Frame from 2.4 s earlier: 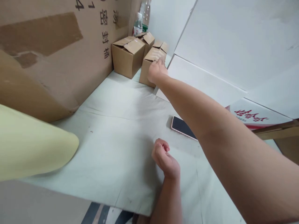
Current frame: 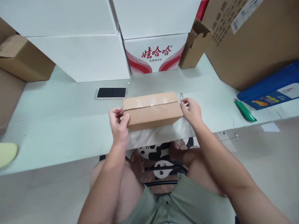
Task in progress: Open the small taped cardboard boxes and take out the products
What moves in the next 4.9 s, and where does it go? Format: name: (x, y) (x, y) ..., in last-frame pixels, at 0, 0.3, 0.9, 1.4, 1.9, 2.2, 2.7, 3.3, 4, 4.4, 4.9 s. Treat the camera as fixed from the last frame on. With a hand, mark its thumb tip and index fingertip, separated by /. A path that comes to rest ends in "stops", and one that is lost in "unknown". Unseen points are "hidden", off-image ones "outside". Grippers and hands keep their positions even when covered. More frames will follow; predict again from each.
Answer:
long taped cardboard box: (152, 111) (154, 111) (160, 118) (161, 118) (159, 119) (159, 119) (160, 120) (161, 116) (164, 123) (165, 125) (171, 128)
white utility knife: (182, 98) (184, 102) (227, 114) (185, 132) (195, 122) (195, 122) (212, 114) (193, 99) (195, 104) (196, 106) (196, 106)
left hand: (127, 114)/(119, 111) (132, 114)/(125, 97) (141, 124)/(134, 114) (140, 125)/(135, 114) (139, 125)/(135, 114) (139, 125)/(135, 114) (139, 124)/(134, 114) (128, 107)/(123, 118) (117, 122)/(128, 131) (151, 125)/(152, 132) (156, 132)/(165, 124)
right hand: (180, 103)/(178, 102) (183, 108)/(182, 99) (203, 111)/(192, 112) (166, 131)/(160, 129) (176, 122)/(170, 120) (178, 121)/(172, 119) (190, 111)/(184, 110) (190, 109)/(186, 105) (203, 119)/(186, 122) (201, 126)/(186, 125) (198, 133)/(187, 131)

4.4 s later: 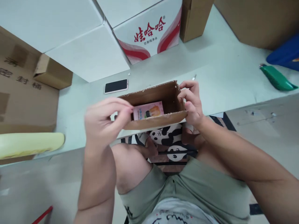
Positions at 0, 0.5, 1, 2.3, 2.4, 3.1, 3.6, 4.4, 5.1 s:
long taped cardboard box: (152, 107) (157, 109) (156, 111) (153, 102) (152, 102) (156, 96) (154, 89) (164, 65) (163, 65)
pink product box: (149, 112) (158, 112) hidden (150, 101) (148, 99) (143, 92) (148, 86) (119, 95) (140, 110)
left hand: (129, 106)/(133, 114) (152, 117)/(162, 108) unknown
right hand: (186, 103)/(178, 105) (185, 111)/(178, 111) (174, 133)/(173, 88) (168, 116)/(167, 92) (168, 116)/(167, 91) (166, 115)/(168, 89) (163, 109)/(169, 85) (164, 87)/(182, 59) (147, 122)/(147, 86)

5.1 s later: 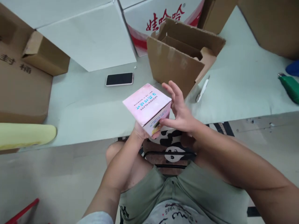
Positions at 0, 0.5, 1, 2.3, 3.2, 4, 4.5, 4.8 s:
long taped cardboard box: (182, 59) (182, 59) (182, 59) (182, 59) (182, 62) (230, 29) (232, 16) (227, 7)
pink product box: (149, 109) (151, 105) outside (206, 19) (178, 15) (178, 15) (178, 15) hidden
left hand: (147, 108)/(161, 112) (128, 113)/(136, 101) outside (136, 81)/(144, 88) (133, 80)/(143, 89) (133, 81)/(141, 88) (131, 82)/(140, 88) (130, 80)/(139, 87)
right hand: (158, 124)/(162, 82) (155, 103)/(150, 95) outside (216, 19)/(218, 17) (213, 57)/(228, 31) (257, 50)/(244, 52) (258, 19)/(242, 26) outside/(241, 13)

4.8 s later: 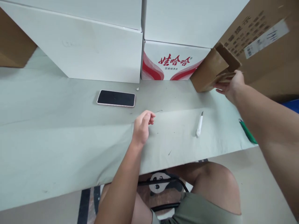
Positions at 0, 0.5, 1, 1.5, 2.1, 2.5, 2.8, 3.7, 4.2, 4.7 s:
long taped cardboard box: (214, 70) (204, 73) stops
taped brown cardboard box: (15, 42) (15, 42) (15, 42) (15, 42) outside outside outside (176, 144) (231, 147) (195, 138)
left hand: (149, 112)/(154, 119) (137, 113)/(146, 119) (72, 123)/(88, 126) (65, 127)/(63, 137) (38, 125)/(53, 142) (37, 131)/(44, 148) outside/(5, 154) (169, 137)/(173, 120) (154, 176)/(155, 127) (153, 137)/(146, 118)
right hand: (232, 72)/(223, 77) (175, 80)/(169, 85) (77, 90)/(84, 95) (7, 64)/(17, 65) outside outside (47, 109)/(33, 94) (195, 141)/(201, 117) (203, 128)/(194, 124) (203, 128)/(199, 128)

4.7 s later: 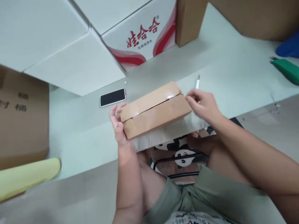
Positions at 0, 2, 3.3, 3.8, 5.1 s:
taped brown cardboard box: (156, 111) (135, 123) (135, 126) (144, 123) (144, 128)
white utility knife: (198, 83) (158, 159) (209, 114) hidden (189, 90)
left hand: (120, 121)/(116, 107) (136, 137)/(128, 123) (132, 138)/(128, 123) (119, 127)/(121, 128) (85, 146)/(105, 142)
right hand: (188, 96)/(187, 97) (136, 152)/(152, 146) (206, 104)/(186, 99) (194, 90)/(194, 85) (188, 124)/(174, 115)

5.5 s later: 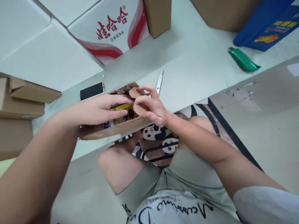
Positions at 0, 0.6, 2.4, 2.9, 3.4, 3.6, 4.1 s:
taped brown cardboard box: (114, 115) (117, 112) (120, 74) (121, 78) stops
yellow product box: (121, 113) hidden hidden (108, 167) (68, 97) hidden outside
left hand: (133, 116)/(135, 113) (127, 119)/(124, 116) unknown
right hand: (140, 119)/(130, 103) (141, 124)/(129, 92) (130, 100)/(139, 69) (139, 162)/(108, 153) (93, 125)/(77, 81) unknown

